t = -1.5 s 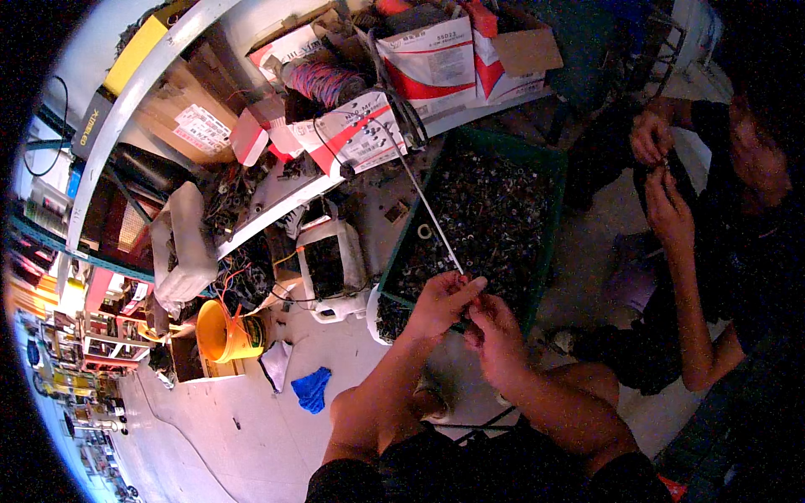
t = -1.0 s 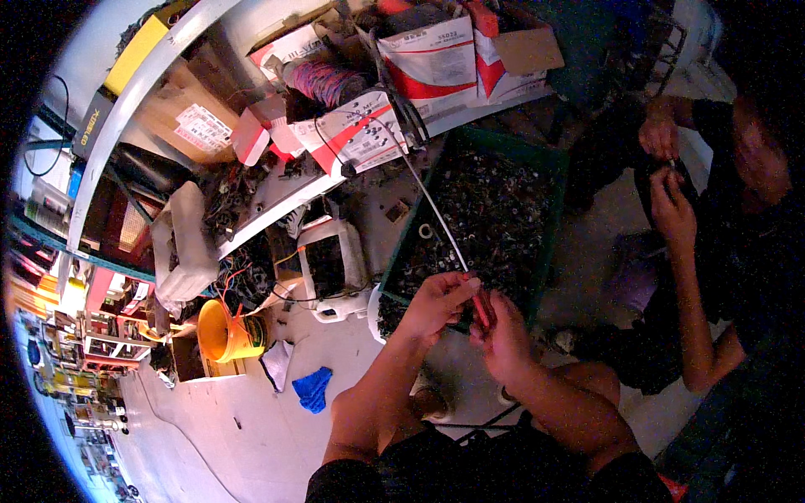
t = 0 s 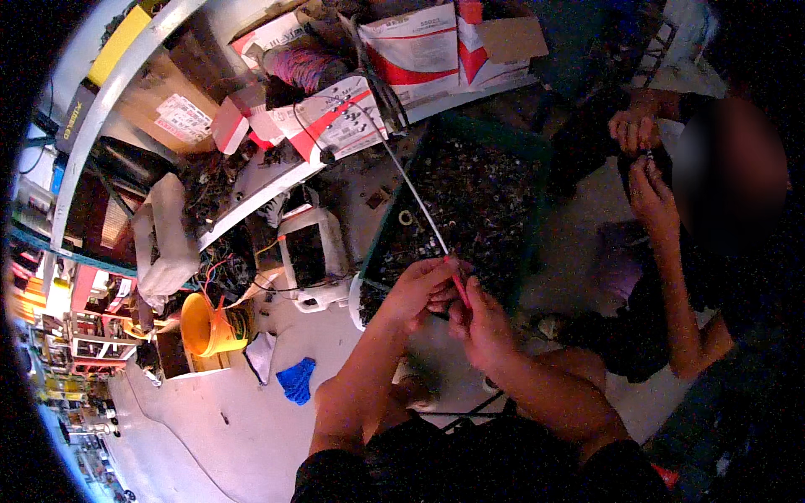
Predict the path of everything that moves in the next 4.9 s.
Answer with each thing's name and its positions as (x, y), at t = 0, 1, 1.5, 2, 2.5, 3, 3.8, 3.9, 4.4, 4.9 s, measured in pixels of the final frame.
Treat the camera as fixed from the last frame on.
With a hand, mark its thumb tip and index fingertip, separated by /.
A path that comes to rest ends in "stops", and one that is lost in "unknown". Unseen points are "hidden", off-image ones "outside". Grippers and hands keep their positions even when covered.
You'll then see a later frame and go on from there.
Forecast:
long red-handled screwdriver: (419, 201) (418, 202) (423, 202) (412, 211) (425, 207) (397, 227) (361, 272) (360, 270) (355, 275) (357, 277)
left hand: (452, 260)/(461, 273) (462, 261)/(464, 273) (458, 260)/(463, 273) (407, 247)/(416, 247) (358, 229)/(370, 227) (334, 222)/(342, 215) (243, 242)/(251, 233) (244, 241)/(251, 232) (246, 236)/(255, 227) (268, 226)/(283, 217)
right hand: (471, 283)/(456, 293) (468, 276)/(460, 286) (479, 272)/(463, 288) (463, 277)/(446, 292) (471, 276)/(454, 285) (464, 291)/(450, 298) (484, 295)/(475, 287) (483, 294)/(475, 287) (454, 318)/(457, 306) (439, 329)/(441, 328)

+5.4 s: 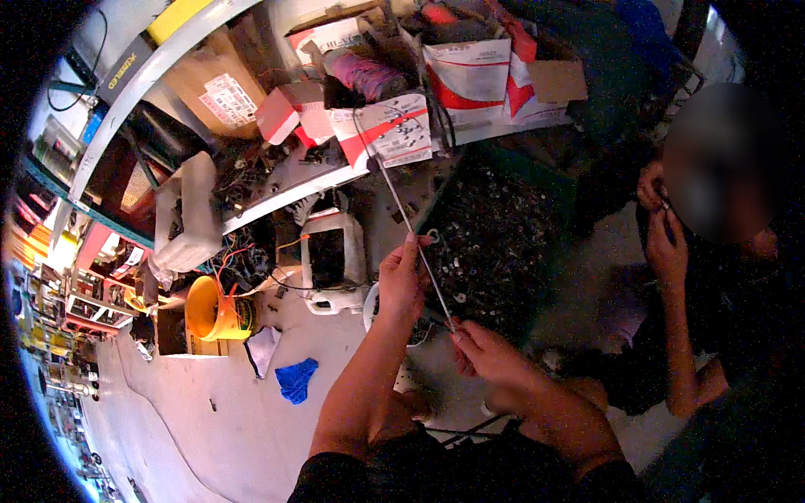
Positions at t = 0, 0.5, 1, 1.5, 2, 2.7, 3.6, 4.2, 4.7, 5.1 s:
long red-handled screwdriver: (421, 254) (452, 245) (448, 237) (449, 237) (457, 246) (457, 225) (460, 232) stops
left hand: (411, 237)/(428, 244) (452, 242)/(466, 247) (448, 232)/(462, 237) (450, 236)/(464, 244) (477, 281)/(475, 292) (493, 281)/(489, 287) (485, 287)/(485, 296) (488, 286)/(490, 295) stops
right hand: (456, 335)/(450, 333) (466, 312)/(460, 316) (464, 306)/(461, 313) (470, 300)/(462, 310) (473, 307)/(474, 306) (496, 305)/(487, 309) (501, 303)/(481, 317) (505, 301)/(488, 307) stops

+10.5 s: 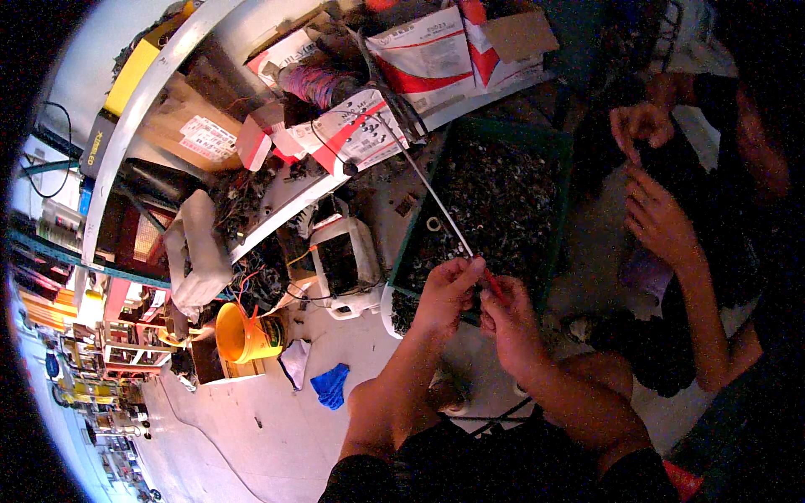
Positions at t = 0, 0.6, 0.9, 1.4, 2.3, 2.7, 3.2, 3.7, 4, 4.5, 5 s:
long red-handled screwdriver: (445, 213) (445, 213) (447, 209) (452, 205) (406, 270) (407, 271) (407, 274) (394, 279) (420, 250) (426, 238) (422, 238)
left hand: (477, 261)/(479, 275) (440, 259)/(446, 257) (440, 259)/(446, 256) (412, 242)/(428, 244) (292, 251)/(301, 250) (289, 251)/(298, 258) (288, 248)/(306, 251) (328, 232)/(350, 230) (402, 230)/(424, 237) (426, 236)/(443, 242) (424, 242)/(441, 249)
right hand: (498, 282)/(490, 290) (500, 278)/(487, 288) (500, 273)/(489, 281) (491, 269)/(482, 276) (524, 271)/(519, 290) (532, 268)/(529, 285) (517, 288)/(514, 285) (467, 341)/(474, 330) (467, 324)/(472, 314) (461, 314)/(465, 305) (454, 302)/(450, 312)

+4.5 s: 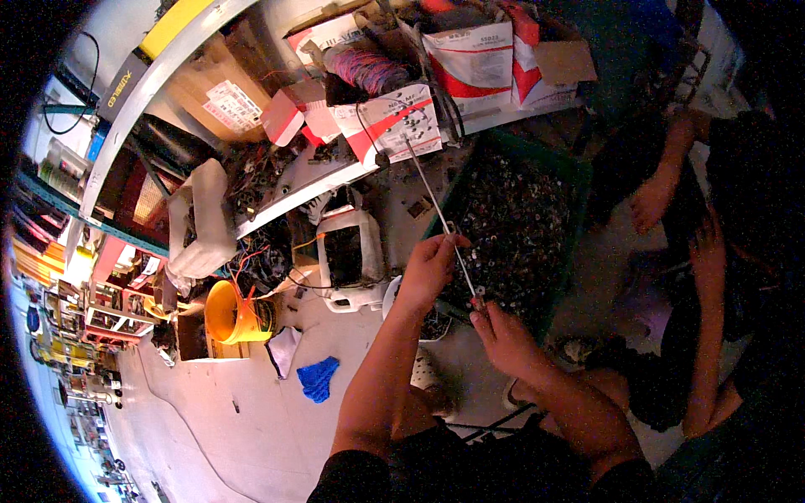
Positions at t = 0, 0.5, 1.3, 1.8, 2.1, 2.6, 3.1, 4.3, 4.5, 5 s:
left hand: (453, 237)/(467, 245) (450, 242)/(465, 251) (455, 254)/(460, 265) (457, 259)/(460, 272) (459, 259)/(456, 274) (450, 260)/(462, 271) stops
right hand: (477, 317)/(479, 310) (471, 305)/(464, 314) (480, 308)/(472, 309) (477, 314)/(473, 309) (474, 325)/(478, 313) (485, 312)/(472, 307) (477, 310)/(466, 307) (473, 310)/(462, 304) (481, 305)/(466, 302) (483, 303)/(470, 301)

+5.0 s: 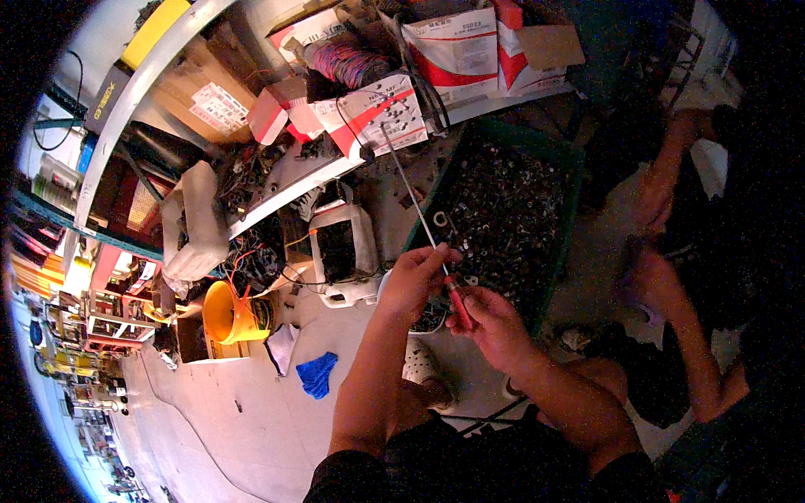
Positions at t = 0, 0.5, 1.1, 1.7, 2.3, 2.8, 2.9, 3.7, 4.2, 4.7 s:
long red-handled screwdriver: (425, 225) (426, 226) (429, 223) (428, 223) (429, 224) (436, 236) (438, 229) (398, 276) (394, 282) (392, 283)
left hand: (443, 249)/(451, 258) (443, 246)/(448, 257) (444, 247)/(448, 258) (443, 244)/(443, 261) (443, 238)/(448, 256) (397, 237)/(404, 232) (392, 233)/(399, 227) (294, 233)/(294, 225) (282, 235)/(286, 229) (279, 235)/(284, 236)
right hand: (472, 294)/(459, 293) (470, 295)/(457, 293) (468, 295)/(461, 292) (458, 307)/(461, 291) (462, 303)/(457, 297) (470, 292)/(451, 292) (471, 291)/(458, 288) (488, 300)/(487, 315) (488, 306)/(489, 308) (485, 301)/(486, 317)

